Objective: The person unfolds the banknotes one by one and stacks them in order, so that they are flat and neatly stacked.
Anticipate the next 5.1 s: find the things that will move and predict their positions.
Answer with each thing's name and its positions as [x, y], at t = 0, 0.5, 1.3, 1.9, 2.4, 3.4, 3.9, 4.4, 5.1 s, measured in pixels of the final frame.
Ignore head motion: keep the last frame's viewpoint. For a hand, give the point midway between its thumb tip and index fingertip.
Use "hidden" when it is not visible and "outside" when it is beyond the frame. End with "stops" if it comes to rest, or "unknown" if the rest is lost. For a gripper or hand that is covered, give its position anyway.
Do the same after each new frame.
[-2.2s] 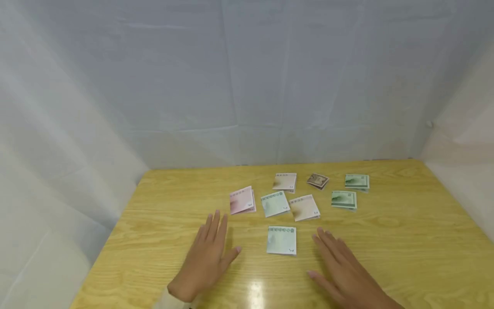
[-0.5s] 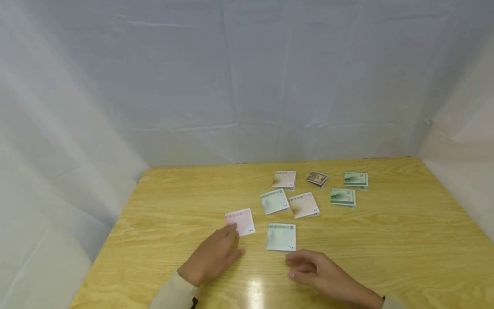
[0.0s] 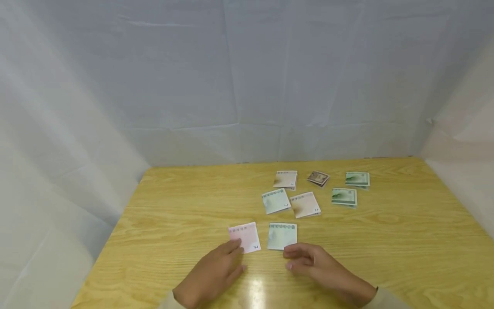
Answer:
pink 100 banknote: [245, 238] [252, 254] [257, 262] [262, 267] [268, 262] [280, 260] [281, 260] [284, 263] [287, 263]
left hand: [238, 255] [246, 273] [251, 282] [257, 281] [266, 266] [275, 251] [277, 256] [278, 258] [258, 254]
right hand: [278, 252] [274, 256] [272, 255] [271, 256] [269, 255] [277, 252] [278, 256] [278, 259] [296, 254]

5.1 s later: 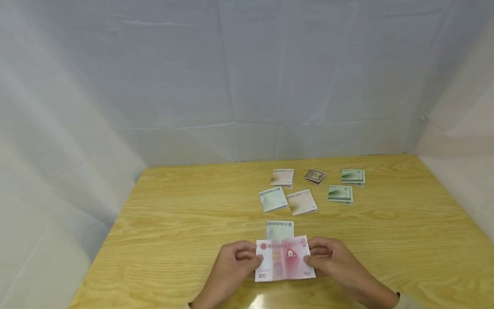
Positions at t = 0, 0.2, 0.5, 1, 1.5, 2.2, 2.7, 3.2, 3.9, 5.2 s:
pink 100 banknote: [284, 259] [286, 261] [287, 262] [287, 263] [288, 271] [287, 275] stops
left hand: [255, 251] [253, 253] [252, 253] [250, 254] [251, 265] [251, 271] [250, 272] [247, 258] [256, 246] [271, 244]
right hand: [293, 250] [299, 253] [304, 256] [306, 257] [307, 267] [306, 272] [307, 268] [306, 258] [296, 229] [288, 223]

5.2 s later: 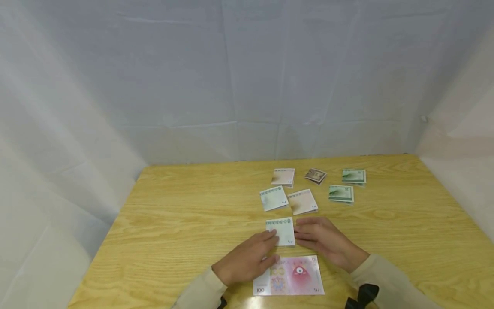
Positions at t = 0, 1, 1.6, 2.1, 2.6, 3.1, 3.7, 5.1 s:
green 50 banknote: [281, 232] [283, 227] [279, 233] [277, 234] [282, 233] [282, 236] [285, 246] [288, 275]
left hand: [271, 243] [276, 229] [272, 222] [271, 223] [267, 224] [251, 228] [250, 238] [250, 271]
right hand: [289, 223] [279, 221] [277, 221] [274, 223] [280, 224] [293, 228] [302, 239] [304, 269]

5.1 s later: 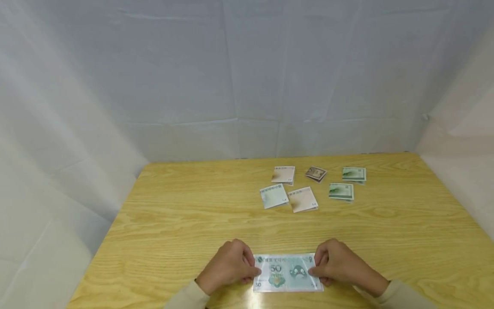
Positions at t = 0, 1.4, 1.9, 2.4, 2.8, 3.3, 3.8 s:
green 50 banknote: [274, 196] [274, 196] [274, 196] [274, 203] [272, 209] [272, 217] [271, 220]
left hand: [250, 268] [253, 212] [266, 210] [266, 216] [264, 224] stops
right hand: [304, 266] [291, 227] [286, 215] [283, 208] [281, 206] [280, 208] [278, 211]

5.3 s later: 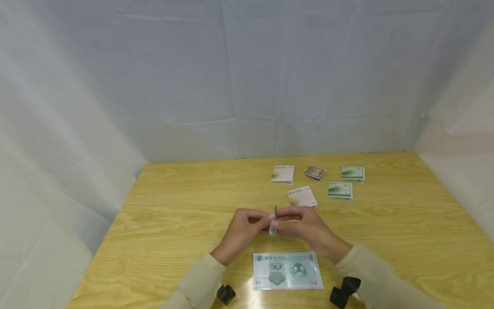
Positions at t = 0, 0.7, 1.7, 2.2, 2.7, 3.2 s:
green 50 banknote: [274, 221] [278, 223] [286, 245] [287, 263] [287, 270] [287, 270]
left hand: [268, 215] [256, 215] [250, 237] [252, 254] [252, 264] [250, 268]
right hand: [267, 215] [283, 218] [301, 240] [304, 257] [303, 265] [304, 263]

